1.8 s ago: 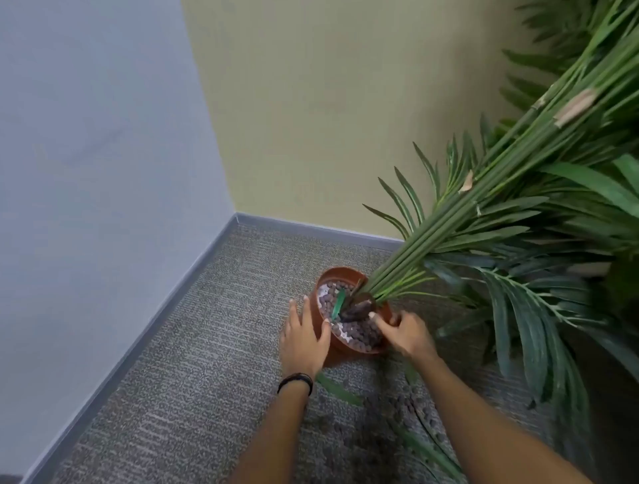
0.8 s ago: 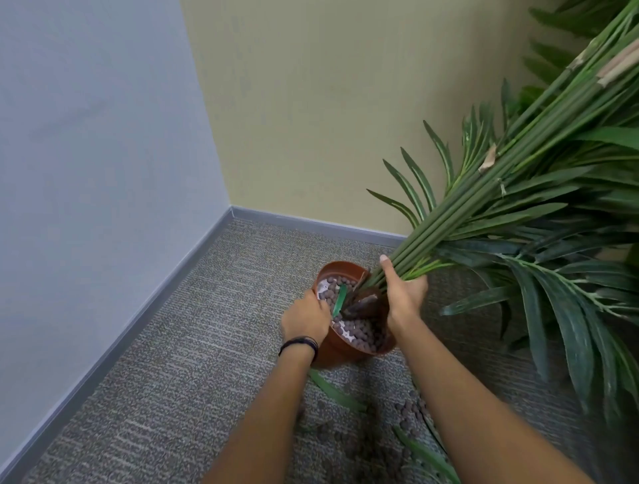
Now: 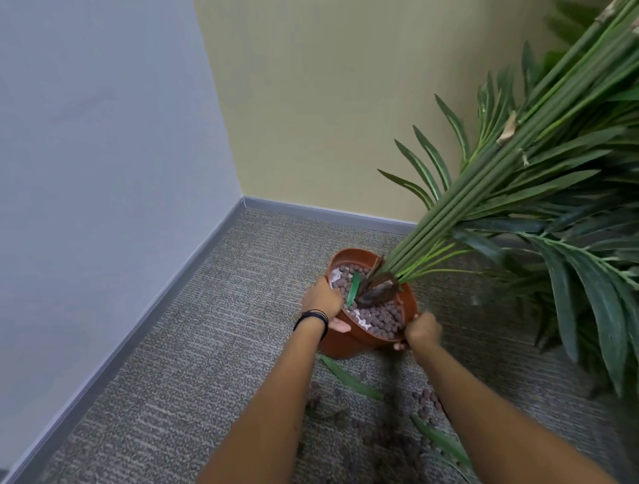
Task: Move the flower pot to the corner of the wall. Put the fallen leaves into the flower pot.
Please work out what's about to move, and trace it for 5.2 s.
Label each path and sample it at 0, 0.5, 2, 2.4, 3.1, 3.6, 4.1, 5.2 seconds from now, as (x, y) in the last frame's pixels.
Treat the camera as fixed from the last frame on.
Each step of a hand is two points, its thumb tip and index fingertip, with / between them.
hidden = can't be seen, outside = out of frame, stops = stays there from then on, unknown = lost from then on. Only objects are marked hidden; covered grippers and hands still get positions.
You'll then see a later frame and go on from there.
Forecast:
brown flower pot with palm plant: (367, 303) (366, 305) (327, 270) (331, 271) (332, 278) stops
long curved green leaf: (350, 380) (350, 380) (350, 380) (350, 380) (350, 380) (369, 392) (365, 375) (339, 373)
bunch of green leaves: (441, 440) (441, 440) (441, 440) (441, 440) (441, 440) hidden hidden (453, 455)
left hand: (337, 290)/(332, 283) (333, 294)/(326, 287) (325, 294)/(307, 299) (326, 296)/(311, 299) (339, 315)/(335, 332) (344, 410)/(371, 376) (343, 391)/(364, 375) (325, 391)/(330, 383)
right hand: (419, 324)/(409, 328) (403, 319)/(402, 321) (369, 256)/(369, 255) (371, 272)/(371, 257) (394, 358)/(388, 341) (407, 451)/(407, 403) (445, 436)/(413, 406) (433, 412)/(426, 411)

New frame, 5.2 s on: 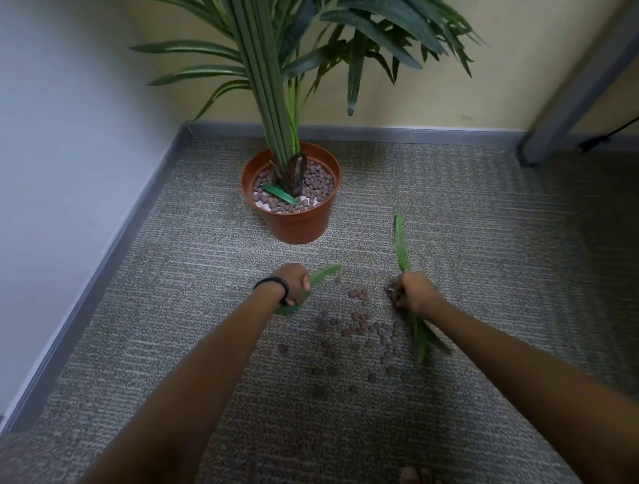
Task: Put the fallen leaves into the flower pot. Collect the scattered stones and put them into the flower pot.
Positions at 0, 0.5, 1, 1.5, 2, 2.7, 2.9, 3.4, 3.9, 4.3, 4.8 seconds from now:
long curved green leaf: (313, 280) (286, 227) (232, 168) (277, 198) (261, 194) (275, 201) stops
bunch of green leaves: (420, 329) (380, 256) (349, 170) (331, 169) (307, 194) (307, 189) stops
straight light green leaf: (400, 242) (400, 242) (400, 242) (400, 242) (400, 242) (400, 242) (390, 227) (373, 216) (315, 184) stops
left hand: (301, 298)/(306, 291) (280, 238)/(286, 225) (245, 179)/(237, 172) (275, 198)/(264, 182) (287, 228)/(263, 193) (262, 239)/(270, 194) (263, 239)/(270, 195) (263, 240)/(271, 196) (263, 234)/(274, 189) (292, 267)/(294, 264) (302, 301)/(308, 271)
right hand: (403, 299)/(397, 300) (373, 241)/(374, 236) (362, 152)/(365, 149) (345, 153)/(353, 150) (318, 165)/(326, 154) (382, 235)/(383, 225) (402, 254)/(398, 252) (376, 217)/(376, 215) (335, 192)/(331, 170) (347, 296)/(349, 265) (362, 331)/(334, 310)

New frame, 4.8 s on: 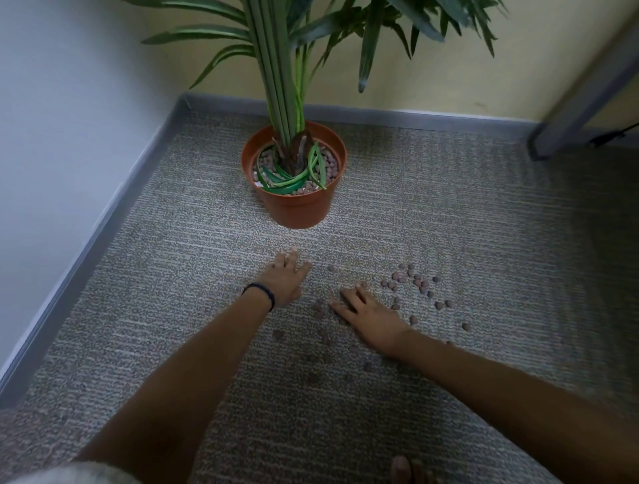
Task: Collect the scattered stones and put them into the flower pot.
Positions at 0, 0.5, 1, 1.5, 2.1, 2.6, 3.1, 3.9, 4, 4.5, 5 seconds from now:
straight light green leaf: (318, 166) (318, 166) (318, 166) (318, 166) (318, 166) (318, 166) (318, 166) (310, 156) (313, 152) (319, 165) (319, 165)
handful of brown pebbles: (283, 282) (283, 281) (283, 280) (279, 277) (282, 275) (277, 241) (299, 193) (299, 181) hidden hidden hidden
handful of brown pebbles: hidden hidden (357, 304) (352, 303) (334, 310) (329, 313) (335, 214) (318, 177) hidden hidden hidden
left hand: (299, 287)/(307, 256) (284, 294)/(301, 276) (281, 284)/(290, 278) (280, 283)/(287, 275) (283, 279)/(287, 276) (284, 244)/(286, 233) (307, 200)/(306, 180) (299, 184)/(303, 172) (299, 184)/(304, 172) (335, 220)/(343, 195) (328, 322)/(349, 298)
right hand: (359, 320)/(332, 297) (371, 318)/(340, 296) (367, 308)/(350, 296) (364, 309)/(341, 296) (339, 314)/(335, 310) (338, 317)/(330, 313) (339, 216)/(330, 215) (320, 176)/(308, 173) (317, 178)/(305, 177) (378, 219)/(365, 185) (384, 334)/(380, 282)

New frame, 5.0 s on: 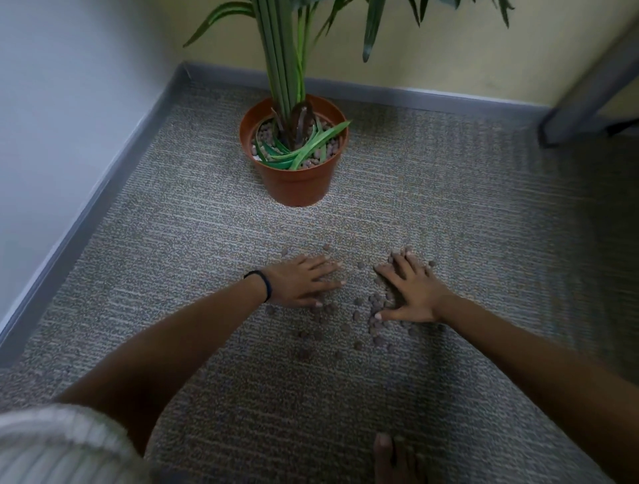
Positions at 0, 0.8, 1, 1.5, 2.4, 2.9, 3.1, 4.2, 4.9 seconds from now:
handful of brown pebbles: hidden hidden hidden (375, 285) (374, 276) (352, 177) (330, 147) hidden hidden
left hand: (320, 301)/(343, 278) (312, 321)/(340, 315) (310, 313)/(339, 313) (301, 287)/(340, 295) (317, 273)/(324, 271) (312, 191)/(322, 180) (298, 163)/(308, 154) (314, 165)/(326, 148) (321, 288)/(345, 269)
right hand: (376, 315)/(375, 264) (366, 315)/(352, 288) (374, 321)/(358, 291) (390, 302)/(358, 280) (374, 279)/(367, 279) (345, 178)/(340, 170) (324, 150)/(320, 143) (358, 301)/(354, 261) (384, 313)/(350, 290)

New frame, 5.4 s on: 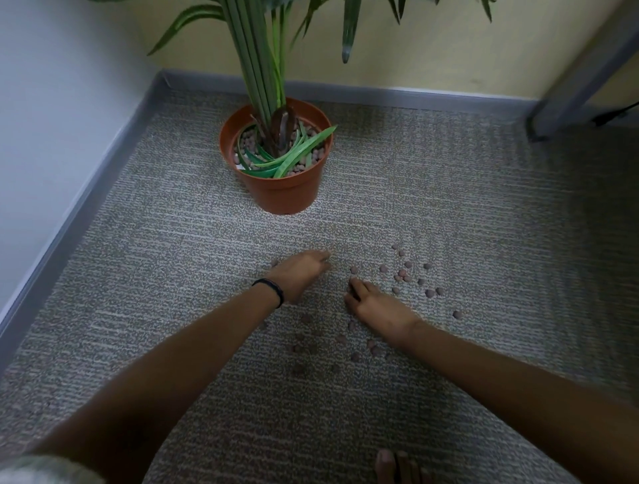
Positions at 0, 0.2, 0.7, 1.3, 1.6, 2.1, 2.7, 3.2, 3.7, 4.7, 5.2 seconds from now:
handful of brown pebbles: (353, 292) (354, 289) (353, 282) (344, 192) (312, 152) hidden hidden hidden hidden hidden hidden
left hand: (303, 283)/(330, 259) (313, 265)/(330, 258) (311, 260)/(317, 259) (302, 212)/(309, 209) (261, 173)/(272, 170) (288, 235)/(302, 215) (303, 301)/(316, 277) (284, 298)/(312, 288) (288, 232)/(299, 223) (301, 185)/(307, 167) (304, 254)/(311, 225)
right hand: (360, 302)/(350, 289) (360, 299)/(353, 289) (359, 287)/(350, 282) (336, 194)/(329, 195) (302, 152)/(300, 148) (347, 196)/(333, 179) (354, 288)/(332, 268) (346, 291)/(337, 285) (324, 231)/(321, 229) (356, 178)/(343, 172) (369, 283)/(377, 248)

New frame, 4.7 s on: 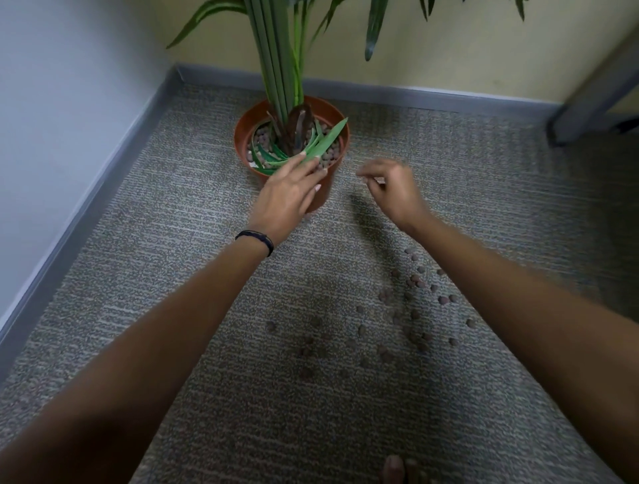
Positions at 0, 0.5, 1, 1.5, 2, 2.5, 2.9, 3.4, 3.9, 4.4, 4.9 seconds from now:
handful of brown pebbles: hidden hidden hidden (386, 287) (384, 283) (352, 199) (310, 161) hidden hidden hidden hidden
left hand: (315, 185)/(322, 167) (315, 255)/(322, 225) (274, 249)/(295, 220) (297, 255)/(307, 243) (317, 200)/(329, 189) (285, 164)/(286, 141) (292, 266)/(306, 249) (306, 378)/(341, 353) (301, 328)/(333, 331) (307, 319)/(315, 314) (291, 184)/(293, 173)
right hand: (372, 180)/(358, 173) (381, 287)/(389, 251) (371, 307)/(382, 265) (392, 300)/(375, 280) (384, 289)/(374, 284) (346, 203)/(340, 193) (307, 164)/(300, 153) (334, 200)/(319, 179) (357, 339)/(353, 303) (363, 325)/(353, 321) (318, 189)/(311, 179)

